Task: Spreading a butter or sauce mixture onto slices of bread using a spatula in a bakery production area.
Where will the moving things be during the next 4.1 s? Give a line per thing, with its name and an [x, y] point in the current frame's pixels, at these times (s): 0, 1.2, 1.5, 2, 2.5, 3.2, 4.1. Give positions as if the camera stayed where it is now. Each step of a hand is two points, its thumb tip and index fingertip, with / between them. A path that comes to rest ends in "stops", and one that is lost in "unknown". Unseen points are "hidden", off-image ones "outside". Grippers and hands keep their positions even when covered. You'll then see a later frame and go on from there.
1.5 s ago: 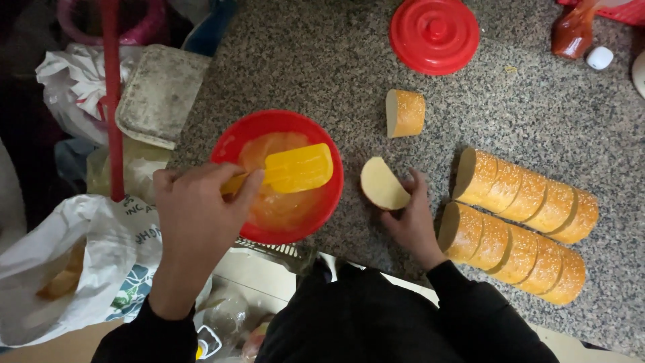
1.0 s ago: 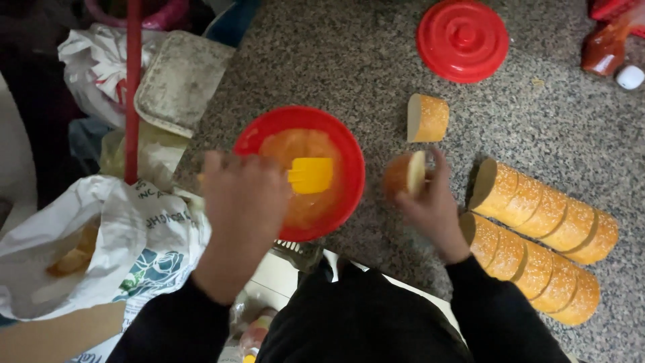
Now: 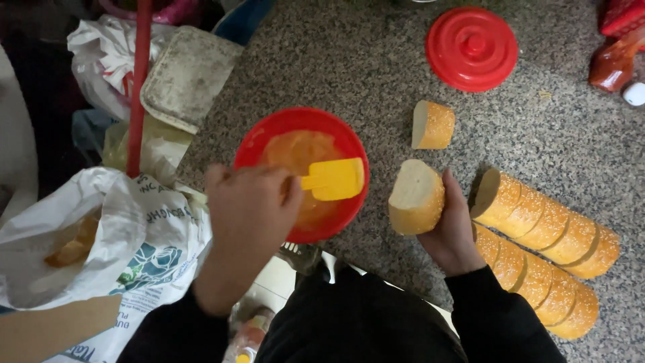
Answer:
yellow spatula: [319, 182] [349, 155] [365, 160] [295, 171] [327, 167] [340, 175] [344, 213]
sesame bread slice: [416, 197] [408, 216] [410, 219] [422, 209] [422, 210] [410, 189] [429, 187]
left hand: [302, 181]/[287, 186] [330, 160]/[322, 156] [342, 161]/[341, 157] [282, 173]/[267, 188] [306, 183]/[304, 195] [316, 171]/[300, 178] [327, 204]/[317, 191]
right hand: [448, 165]/[411, 167] [431, 175]/[399, 178] [430, 176]/[391, 185] [442, 172]/[408, 169] [440, 173]/[403, 185] [442, 161]/[408, 161] [466, 156]/[435, 149]

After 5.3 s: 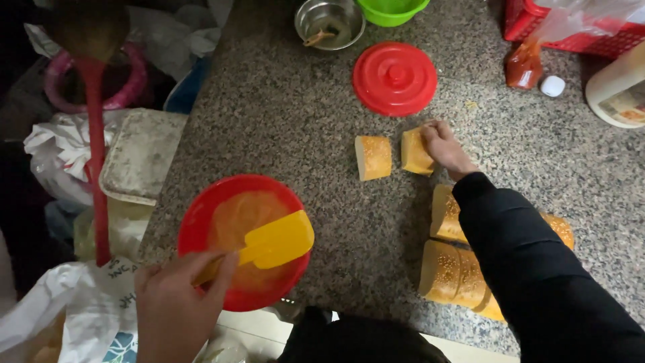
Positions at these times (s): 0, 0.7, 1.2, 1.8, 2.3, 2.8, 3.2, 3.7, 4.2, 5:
yellow spatula: [260, 248] [235, 253] [248, 252] hidden hidden [249, 252] [289, 233] [278, 246] [299, 237] [260, 242]
sesame bread slice: [373, 157] [367, 153] [339, 231] [340, 230] [333, 238] [364, 225] [356, 237] [374, 230] [373, 247] [382, 236]
left hand: [234, 262]/[227, 260] [210, 267]/[207, 269] [230, 254]/[221, 258] [243, 262]/[244, 274] [250, 254]/[252, 266] [225, 255]/[219, 258] [247, 235]/[250, 236] [240, 256]/[238, 250] [275, 242]/[259, 238] [239, 251]/[236, 263]
right hand: [425, 127]/[423, 129] [359, 160]/[383, 118] [317, 261]/[337, 209] [318, 248]/[341, 210] [304, 262]/[330, 221] [383, 198]/[347, 205] [375, 201]/[342, 204] [391, 203]/[368, 212] [385, 201]/[352, 209] [390, 208]/[360, 214]

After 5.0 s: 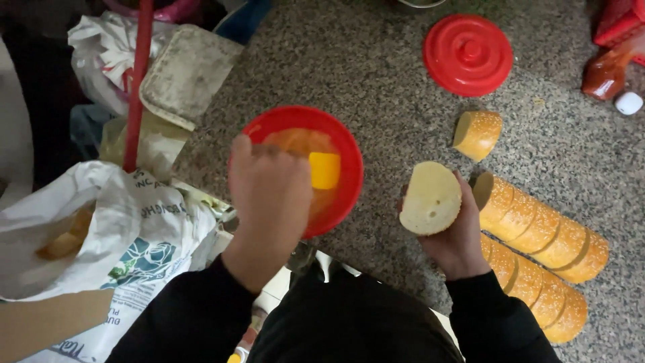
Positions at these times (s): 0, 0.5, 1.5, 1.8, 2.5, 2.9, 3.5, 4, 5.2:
yellow spatula: [317, 170] [328, 173] [354, 202] [384, 203] [360, 208] [335, 189] [306, 179] [292, 177] [318, 190]
sesame bread slice: [431, 199] [421, 197] [421, 177] [399, 206] [427, 214] [426, 200] [410, 188] [410, 183] [407, 208]
left hand: [297, 173]/[288, 185] [305, 173]/[302, 183] [307, 205]/[320, 191] [363, 183]/[343, 179] [351, 194]/[324, 203] [324, 185]/[308, 182] [287, 179]/[274, 182] [274, 169]/[255, 177] [306, 174]/[296, 181]
right hand: [457, 169]/[418, 171] [452, 169]/[414, 170] [444, 153]/[416, 157] [408, 172]/[380, 176] [435, 171]/[414, 183] [449, 162]/[422, 169] [403, 207]/[439, 189] [392, 197]/[432, 154] [433, 180]/[400, 183]

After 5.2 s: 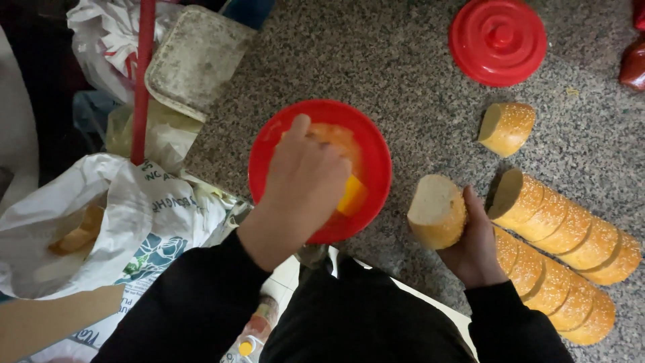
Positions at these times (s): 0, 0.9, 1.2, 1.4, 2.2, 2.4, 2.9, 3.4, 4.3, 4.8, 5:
yellow spatula: [348, 194] [416, 180] [385, 188] [380, 191] [305, 163] [332, 180] [344, 180] [356, 181] [410, 191] [392, 209] [370, 206]
sesame bread slice: [437, 211] [431, 209] [454, 204] [446, 213] [448, 212] [442, 212] [440, 217] [439, 216] [442, 194] [452, 196] [461, 197]
left hand: [334, 177]/[324, 184] [375, 184]/[376, 177] [346, 189]/[338, 178] [356, 193]/[338, 188] [297, 165]/[277, 179] [308, 189]/[300, 198] [325, 181]/[328, 195] [327, 179]/[328, 190] [366, 192]/[368, 186] [369, 203]/[352, 190] [348, 198]/[312, 210]
right hand: [468, 182]/[429, 184] [464, 173]/[427, 173] [486, 176]/[452, 174] [479, 178]/[444, 170] [482, 183]/[449, 169] [472, 183]/[441, 171] [470, 187]/[436, 190] [470, 184]/[432, 194] [475, 164]/[433, 166] [485, 163]/[446, 156] [497, 165]/[448, 157]

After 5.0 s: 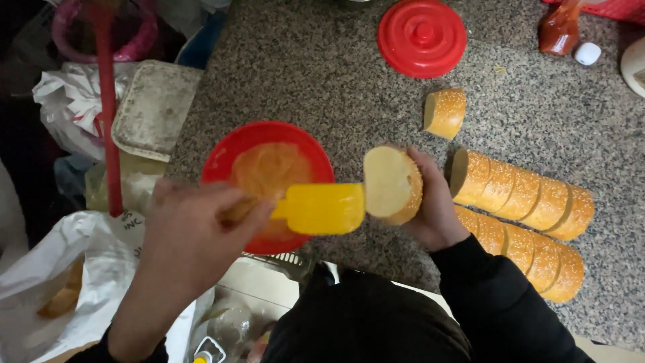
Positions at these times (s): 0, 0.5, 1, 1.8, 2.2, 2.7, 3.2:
yellow spatula: [297, 209] [341, 188] [315, 207] [315, 212] [295, 186] [278, 197] [278, 197]
sesame bread slice: [393, 185] [388, 207] [384, 213] [403, 217] [403, 206] [501, 112] [479, 114]
left hand: [271, 205]/[246, 223] [294, 198]/[299, 186] [282, 207]/[260, 194] [287, 204]/[280, 208] [273, 194]/[260, 197] [255, 202]/[243, 202] [253, 205]/[242, 204]
right hand: [414, 149]/[377, 151] [389, 165]/[357, 179] [380, 173]/[349, 192] [402, 172]/[367, 183] [417, 164]/[388, 170] [524, 86]/[512, 90] [505, 83]/[498, 81]

